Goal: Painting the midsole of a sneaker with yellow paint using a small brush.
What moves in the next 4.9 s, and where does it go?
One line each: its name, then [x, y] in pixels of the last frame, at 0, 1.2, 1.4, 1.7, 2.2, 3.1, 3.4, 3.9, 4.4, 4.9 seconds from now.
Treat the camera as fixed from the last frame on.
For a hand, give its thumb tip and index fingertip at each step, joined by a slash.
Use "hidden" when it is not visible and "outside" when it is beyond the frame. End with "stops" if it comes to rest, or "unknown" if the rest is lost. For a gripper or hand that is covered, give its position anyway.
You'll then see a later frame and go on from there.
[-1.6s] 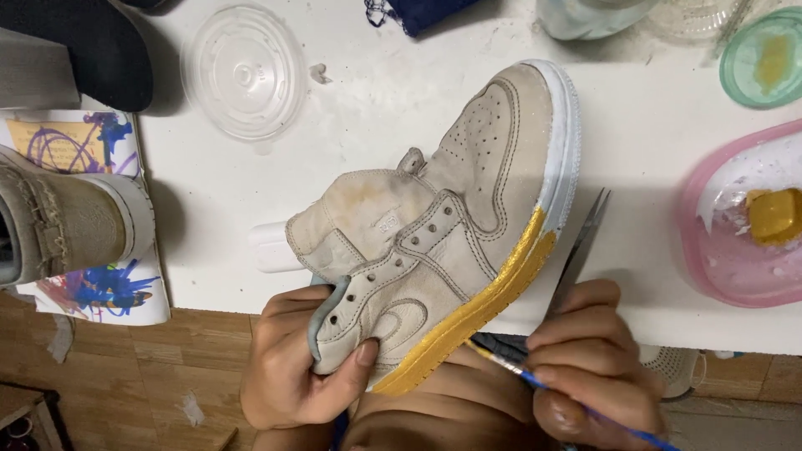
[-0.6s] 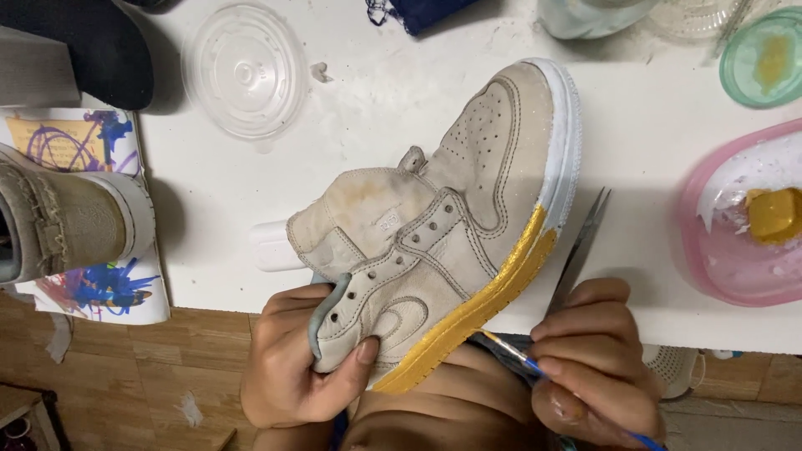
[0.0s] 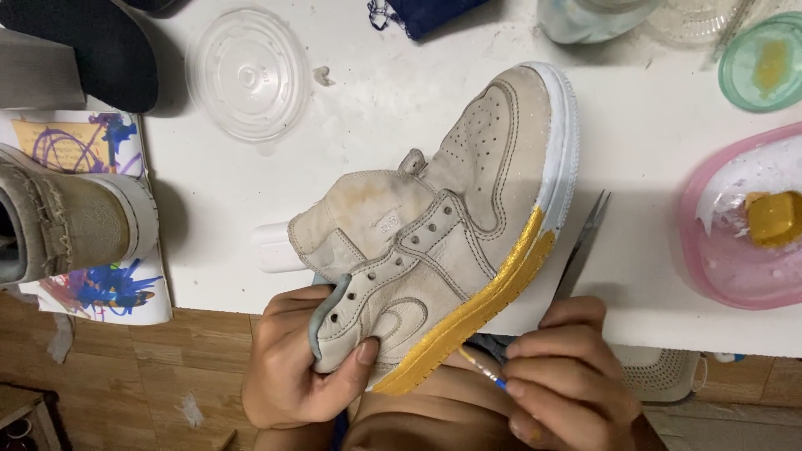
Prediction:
small blue paintbrush: [509, 388] [512, 383] [515, 388] [517, 389] [516, 379] [533, 374] [505, 391] [519, 386] [521, 385] [508, 388]
right hand: [524, 413]/[532, 383] [513, 409]/[527, 394] [508, 418]/[520, 405] [502, 411]/[513, 405] [512, 401]/[522, 397] [526, 407]/[542, 386] [519, 413]/[528, 392] [518, 402]/[538, 393] [520, 395]/[539, 391] [502, 407]/[512, 400]

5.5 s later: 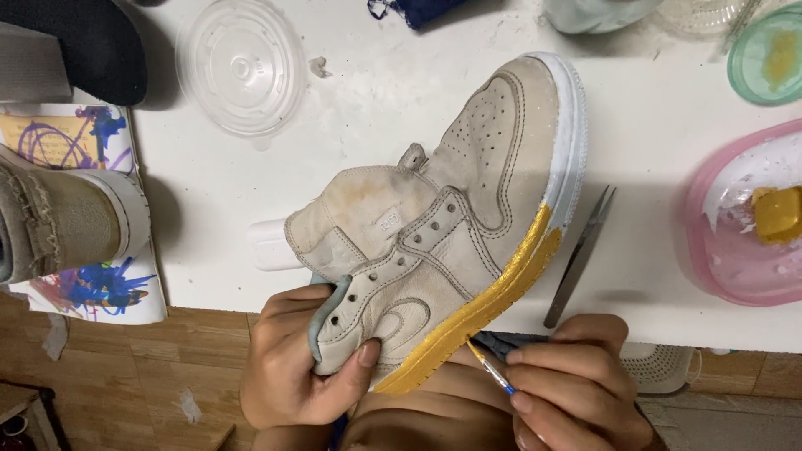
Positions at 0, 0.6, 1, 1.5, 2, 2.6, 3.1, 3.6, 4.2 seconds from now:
beige high-top sneaker with partly yellow sole: [442, 241] [441, 241] [437, 240] [440, 240] [442, 242] [446, 243] [434, 239] [433, 238] [426, 242]
small blue paintbrush: [513, 392] [522, 389] [547, 364] [530, 365] [506, 373] [493, 379] [579, 375] [623, 384] [574, 380]
right hand: [505, 412]/[514, 407] [522, 403]/[538, 390] [531, 401]/[546, 379] [500, 397]/[517, 392] [479, 414]/[491, 400] [481, 400]/[496, 394] [522, 383]/[535, 373] [583, 376]/[584, 363] [585, 436]/[559, 389]

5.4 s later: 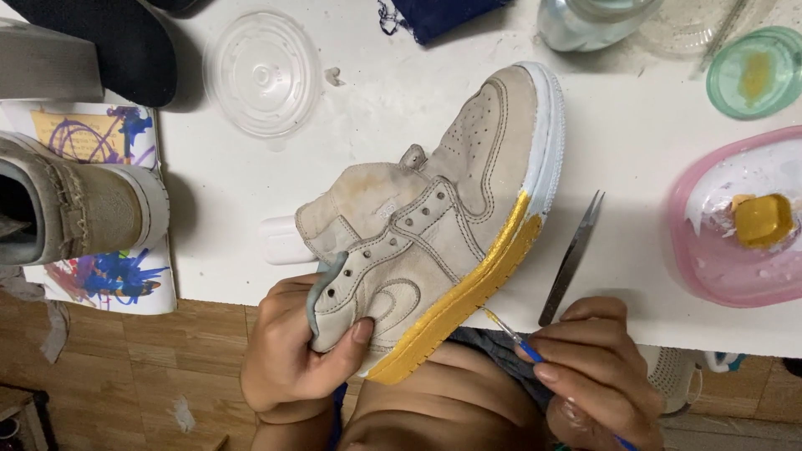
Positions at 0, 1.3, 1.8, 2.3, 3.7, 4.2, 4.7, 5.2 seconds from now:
small blue paintbrush: [539, 360] [500, 381] [525, 365] [529, 363] [534, 363] [521, 365] [489, 380] [474, 393]
right hand: [529, 400]/[522, 384] [518, 415]/[510, 395] [511, 400]/[514, 392] [520, 400]/[518, 387] [514, 397]/[516, 387] [513, 401]/[513, 387] [491, 398]/[497, 395] [492, 404]/[497, 396]

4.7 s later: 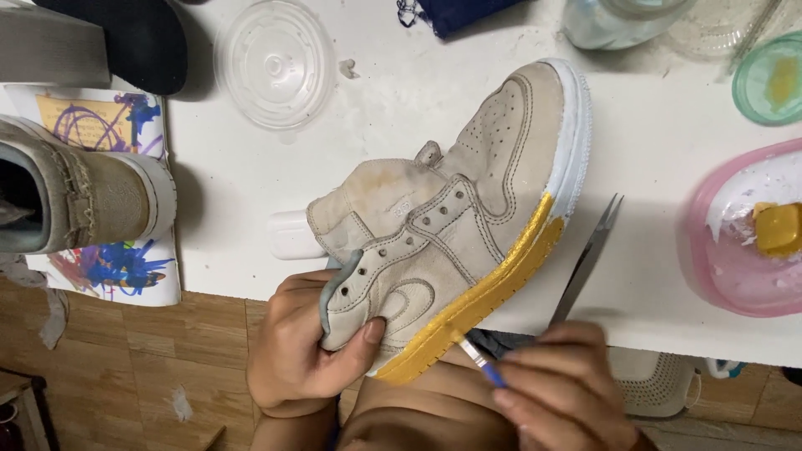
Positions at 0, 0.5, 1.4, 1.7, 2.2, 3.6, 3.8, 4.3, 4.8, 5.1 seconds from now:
beige high-top sneaker with partly yellow sole: [445, 232] [445, 232] [438, 235] [432, 241] [429, 250] [439, 322] [427, 335] [469, 354] [481, 277] [502, 321]
small blue paintbrush: [499, 381] [483, 393] [617, 355] [788, 379] [747, 379] [635, 339] [666, 347] [701, 393] [734, 403] [747, 422]
left hand: [379, 326]/[349, 344] [379, 327]/[351, 344] [375, 330]/[352, 348] [380, 338]/[350, 349] [377, 323]/[350, 329] [408, 401]/[396, 384] [407, 423]/[392, 422] [438, 429]/[417, 415] [447, 314]/[449, 240] [459, 336]/[465, 305]
right hand: [500, 399]/[506, 397] [502, 406]/[507, 397] [621, 403]/[620, 378] [783, 441]/[796, 416] [749, 440]/[755, 395] [613, 359]/[624, 347] [629, 357]/[628, 347] [646, 398]/[656, 384] [673, 411]/[711, 410] [710, 437]/[735, 419]

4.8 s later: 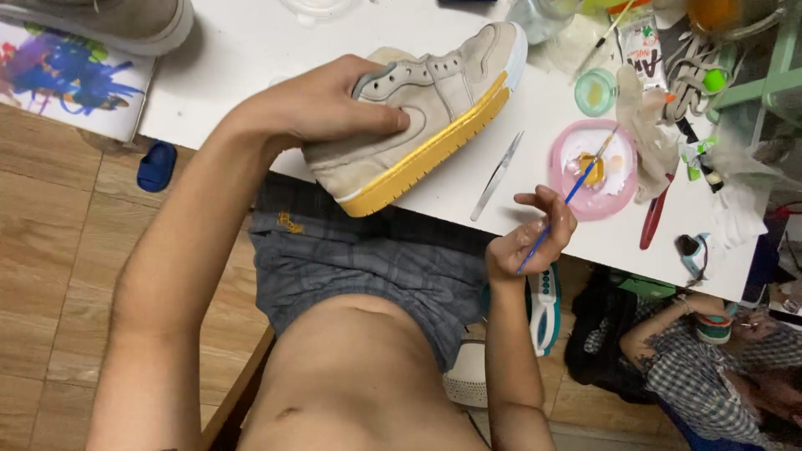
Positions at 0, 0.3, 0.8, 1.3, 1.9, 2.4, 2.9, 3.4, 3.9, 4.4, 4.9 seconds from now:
beige high-top sneaker with partly yellow sole: [420, 119] [434, 134] [444, 131] [410, 143] [370, 161] [365, 162] [369, 157] [361, 148] [357, 143] [360, 137] [352, 128]
small blue paintbrush: [566, 200] [574, 211] [622, 192] [637, 226] [692, 183] [690, 174] [579, 226] [562, 196] [578, 146] [575, 97] [568, 81]
left hand: [400, 130]/[398, 108] [408, 140]/[411, 134] [424, 172]/[403, 167] [423, 202]/[425, 165] [387, 191]/[391, 175] [372, 212]/[390, 174] [360, 158]/[385, 141] [344, 121]/[392, 115] [339, 122]/[388, 116] [340, 117]/[389, 113] [333, 107]/[381, 104]
right hand: [540, 227]/[556, 204] [559, 232]/[569, 211] [601, 223]/[619, 193] [662, 249]/[649, 215] [719, 181]/[691, 180] [715, 169]/[685, 167] [629, 245]/[602, 231] [569, 206]/[568, 190] [586, 144]/[562, 146] [562, 97]/[541, 107] [553, 80]/[536, 93]

